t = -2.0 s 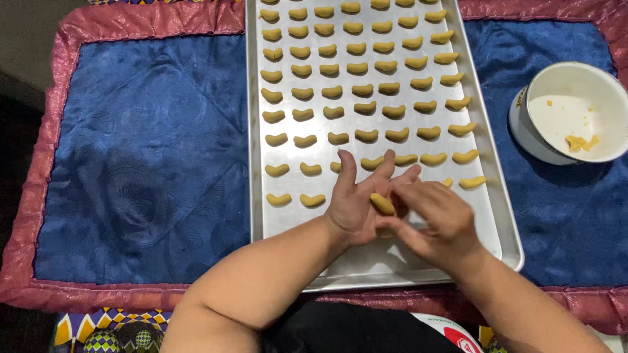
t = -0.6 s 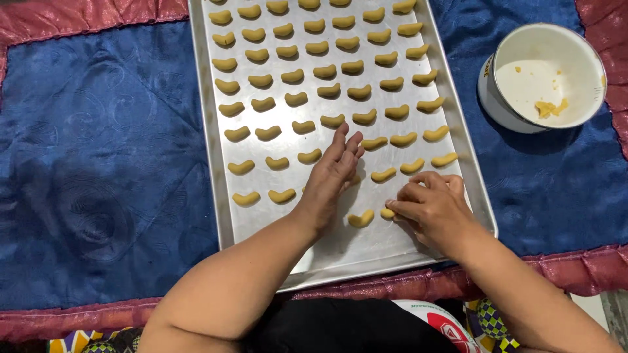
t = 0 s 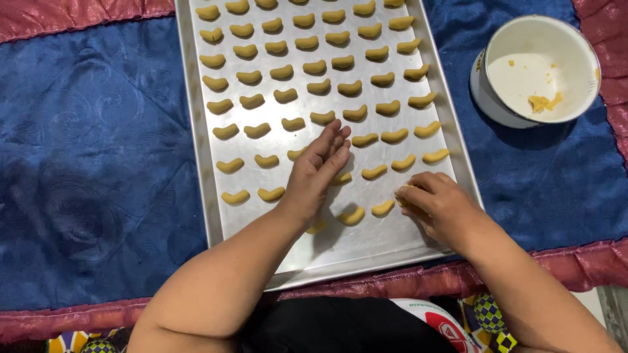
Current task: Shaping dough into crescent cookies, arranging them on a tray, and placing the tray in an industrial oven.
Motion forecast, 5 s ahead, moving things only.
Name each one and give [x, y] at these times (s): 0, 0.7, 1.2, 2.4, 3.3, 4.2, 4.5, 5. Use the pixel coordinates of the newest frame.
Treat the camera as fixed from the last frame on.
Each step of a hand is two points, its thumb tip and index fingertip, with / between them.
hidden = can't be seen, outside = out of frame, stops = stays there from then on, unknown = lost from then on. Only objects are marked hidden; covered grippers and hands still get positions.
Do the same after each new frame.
rough lump of yellow dough: [403, 200] [407, 192] [414, 187] [410, 187] hidden [399, 197] stops
left hand: [346, 151]/[337, 121] [350, 155]/[350, 128] [351, 155]/[350, 127] [359, 160]/[357, 130] [338, 152]/[375, 154] [273, 143]/[326, 149] [279, 145]/[357, 134] [267, 127]/[359, 117]
right hand: [399, 208]/[396, 192] [413, 205]/[408, 191] [422, 201]/[422, 186] [420, 205]/[420, 194] [342, 206]/[335, 200] [295, 278]/[300, 172] [295, 263]/[314, 157] [306, 247]/[329, 139]

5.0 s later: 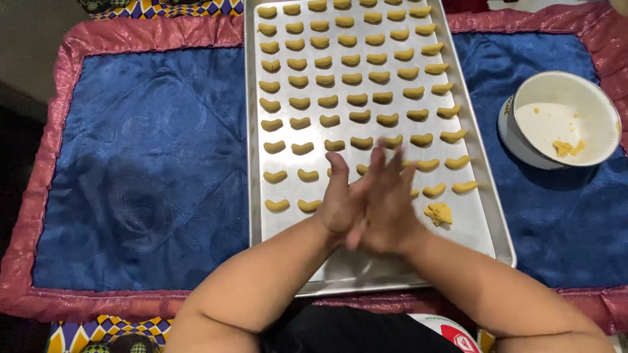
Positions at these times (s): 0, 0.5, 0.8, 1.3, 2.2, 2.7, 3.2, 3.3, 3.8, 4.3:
left hand: [324, 142]/[402, 143] [334, 167]/[406, 127] [332, 153]/[401, 127] [355, 158]/[407, 166] [334, 147]/[401, 152] [323, 147]/[397, 154] [364, 152]/[401, 162] [369, 155]/[402, 168] [368, 156]/[402, 168] [348, 158]/[410, 171]
right hand: [346, 253]/[378, 157] [341, 206]/[404, 128] [358, 201]/[398, 136] [378, 179]/[402, 128] [351, 221]/[366, 138] [342, 227]/[369, 155] [371, 212]/[370, 197] [374, 213]/[368, 202] [441, 206]/[440, 192] [375, 205]/[385, 148]

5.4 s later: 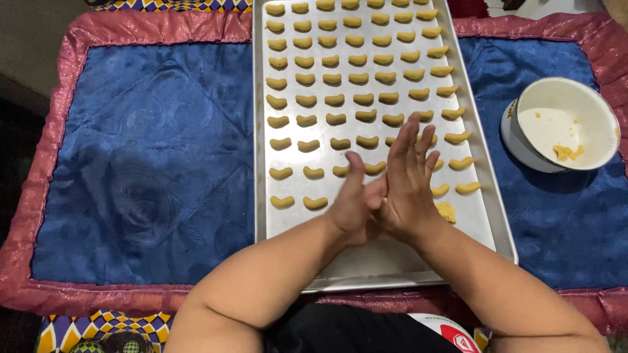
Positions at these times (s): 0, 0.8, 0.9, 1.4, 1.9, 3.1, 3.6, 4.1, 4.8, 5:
small yellow dough crescent: [384, 200] [379, 203] [379, 204] [376, 206] hidden hidden [364, 257] [352, 264] [358, 261] [358, 261]
left hand: [340, 147]/[422, 161] [339, 155]/[407, 144] [339, 159]/[394, 149] [351, 155]/[419, 125] [335, 156]/[396, 139] [396, 167]/[377, 143] [321, 139]/[341, 132] [333, 142]/[348, 134] [359, 152]/[368, 147] [389, 162]/[394, 158]
right hand: [365, 209]/[407, 127] [369, 196]/[421, 121] [338, 283]/[376, 164] [356, 223]/[401, 141] [376, 210]/[420, 123] [380, 209]/[383, 219] [371, 260]/[369, 258] [356, 269]/[356, 262] [438, 224]/[436, 209] [442, 221]/[439, 210]

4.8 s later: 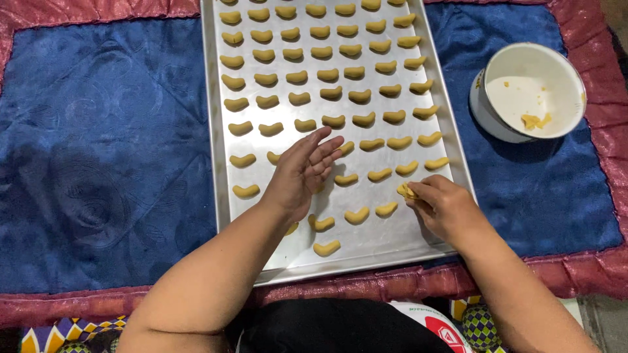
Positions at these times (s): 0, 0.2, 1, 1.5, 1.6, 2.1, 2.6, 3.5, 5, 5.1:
white enamel bowl: [530, 92] [530, 92] [530, 92] [530, 92] [530, 92] [530, 92] [530, 92] [530, 92] [534, 105] [534, 105]
left hand: [318, 134]/[331, 128] [349, 143]/[358, 138] [368, 153]/[375, 150] [364, 150]/[387, 154] [355, 148]/[384, 154] [287, 127]/[364, 138] [327, 138]/[391, 146] [324, 141]/[396, 162] [508, 120]/[467, 109] [514, 121]/[468, 104]
right hand: [409, 203]/[406, 188] [413, 199]/[409, 189] [416, 203]/[416, 196] [367, 199]/[365, 186] [347, 194]/[352, 192] [324, 204]/[348, 139] [318, 192]/[371, 119] [361, 192]/[377, 143] [506, 154]/[501, 143] [534, 139]/[529, 128]

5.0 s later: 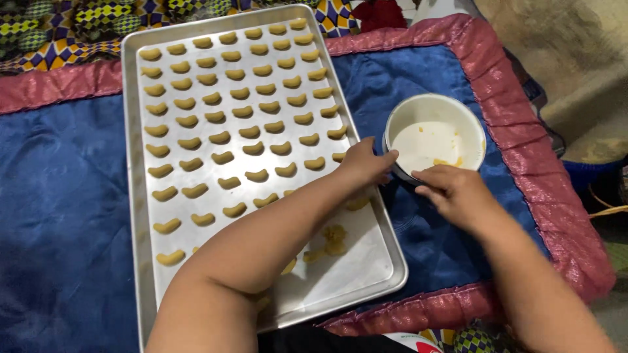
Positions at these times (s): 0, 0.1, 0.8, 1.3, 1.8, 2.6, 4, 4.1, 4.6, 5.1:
small yellow dough ball: hidden hidden hidden hidden hidden [263, 200] [289, 253] [278, 248] hidden hidden
rough lump of yellow dough: [335, 239] [335, 239] [335, 239] [335, 239] [331, 241] [338, 243] hidden hidden [282, 261] [282, 261]
yellow dough scraps: [441, 163] [442, 161] [452, 151] [334, 248] hidden hidden hidden hidden hidden hidden
left hand: [410, 157]/[383, 146] [416, 158]/[383, 142] [400, 164]/[385, 144] [333, 168]/[324, 159] [272, 201]/[276, 190] [275, 208]/[276, 191] [289, 206]/[320, 206] [282, 204]/[315, 204] [183, 188]/[255, 174] [177, 308]/[232, 181]
right hand: [419, 186]/[413, 177] [441, 171]/[435, 161] [449, 157]/[444, 145] [339, 247]/[333, 241] [335, 258]/[331, 231] [345, 249]/[344, 238] [288, 261]/[284, 244] [274, 256]/[273, 244] [238, 246]/[248, 184] [223, 283]/[244, 184]

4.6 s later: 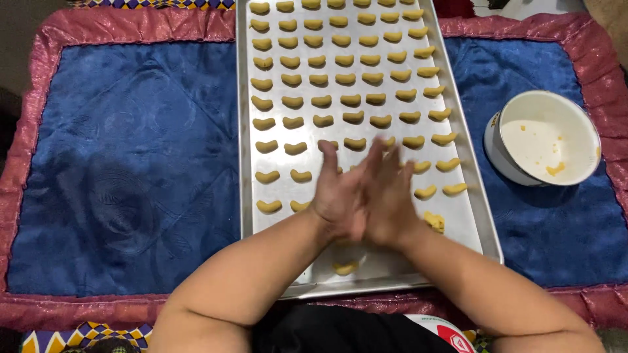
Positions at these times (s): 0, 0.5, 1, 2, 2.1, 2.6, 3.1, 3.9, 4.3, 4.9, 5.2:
left hand: [314, 140]/[388, 138] [323, 248]/[386, 138] [331, 150]/[394, 148] [343, 154]/[407, 153] [322, 153]/[392, 136] [344, 153]/[402, 151] [343, 149]/[402, 157] [340, 152]/[388, 153] [330, 147]/[381, 144] [341, 150]/[393, 151] [329, 148]/[388, 153]
right hand: [346, 207]/[372, 147] [351, 235]/[386, 144] [331, 249]/[382, 175] [331, 285]/[348, 193] [349, 251]/[381, 152] [364, 165]/[410, 126] [334, 277]/[360, 182] [335, 274]/[354, 183] [336, 269]/[360, 178] [375, 168]/[408, 122] [387, 193]/[407, 119]

